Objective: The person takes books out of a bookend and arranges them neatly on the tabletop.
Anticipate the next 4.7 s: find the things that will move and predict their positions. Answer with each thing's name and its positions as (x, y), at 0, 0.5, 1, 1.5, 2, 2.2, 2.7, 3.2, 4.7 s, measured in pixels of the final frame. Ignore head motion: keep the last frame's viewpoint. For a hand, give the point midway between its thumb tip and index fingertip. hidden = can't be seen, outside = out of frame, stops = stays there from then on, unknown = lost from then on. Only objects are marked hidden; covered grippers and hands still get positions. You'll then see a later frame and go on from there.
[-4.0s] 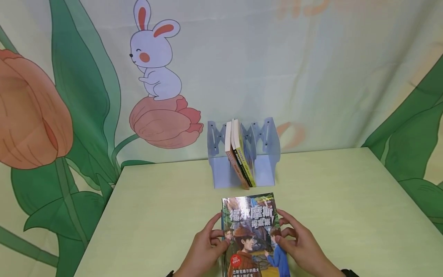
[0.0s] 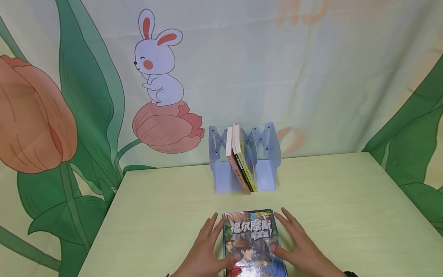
left hand: (226, 223) (227, 226) (225, 218) (222, 209) (221, 195) (222, 190) (222, 182) (225, 172) (224, 153)

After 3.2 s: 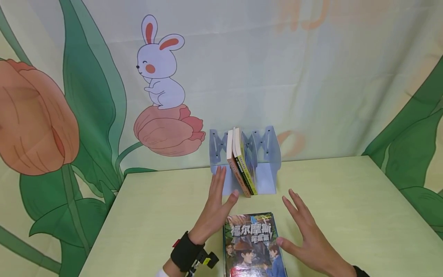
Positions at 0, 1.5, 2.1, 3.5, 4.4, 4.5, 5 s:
left hand: (225, 174) (224, 156) stops

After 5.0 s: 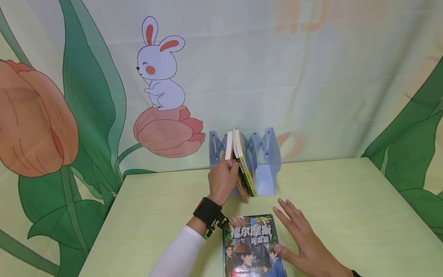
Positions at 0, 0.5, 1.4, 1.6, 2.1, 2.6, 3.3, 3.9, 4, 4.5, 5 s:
peach and white picture-cover book: (235, 167) (233, 164) (230, 160) (230, 159) (227, 156) (226, 153) (224, 150) (222, 148) (220, 146) stops
left hand: (227, 157) (226, 153) (221, 150) (221, 150) (217, 147) (214, 146) (211, 144) (211, 152) (210, 149) (203, 144) (202, 145)

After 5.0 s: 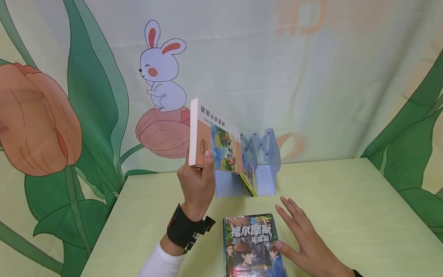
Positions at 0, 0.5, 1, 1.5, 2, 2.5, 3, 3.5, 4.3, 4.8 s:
peach and white picture-cover book: (219, 142) (219, 150) (220, 157) (223, 165) (226, 173) (230, 183) (234, 192) (238, 201) (240, 210) (241, 216)
left hand: (203, 144) (203, 151) (204, 158) (206, 165) (208, 172) (211, 179) (216, 188) (218, 196) (219, 201) (216, 201)
right hand: (265, 213) (267, 207) (266, 195) (263, 182) (264, 175) (264, 171) (262, 171) (257, 174) (251, 184) (250, 187)

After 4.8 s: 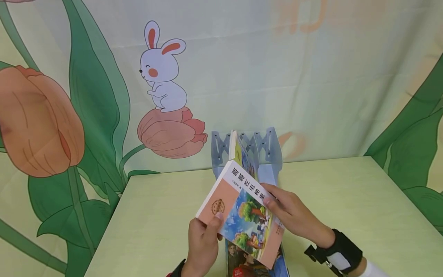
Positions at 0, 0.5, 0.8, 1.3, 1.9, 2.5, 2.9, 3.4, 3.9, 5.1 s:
peach and white picture-cover book: (243, 216) (243, 216) (245, 216) (249, 207) (250, 202) (250, 209) (254, 218) (258, 227) (258, 234) (257, 244)
left hand: (218, 201) (216, 197) (214, 195) (220, 196) (224, 197) (218, 196) (222, 199) (225, 205) (226, 210) (228, 223)
right hand: (251, 187) (252, 187) (255, 187) (263, 182) (264, 182) (263, 189) (266, 196) (269, 203) (267, 209) (265, 222)

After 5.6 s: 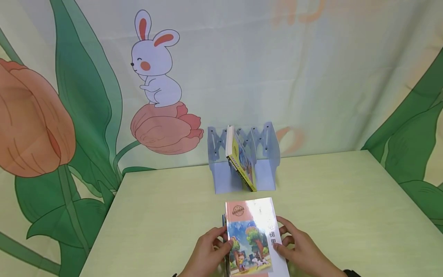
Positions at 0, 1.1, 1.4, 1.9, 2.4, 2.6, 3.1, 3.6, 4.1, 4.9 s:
left hand: (226, 223) (227, 227) (226, 227) (225, 226) (225, 227) (225, 226) (225, 225) (226, 223) (223, 214) (218, 199)
right hand: (262, 220) (262, 224) (261, 224) (261, 224) (262, 224) (261, 224) (260, 222) (260, 220) (263, 213) (268, 206)

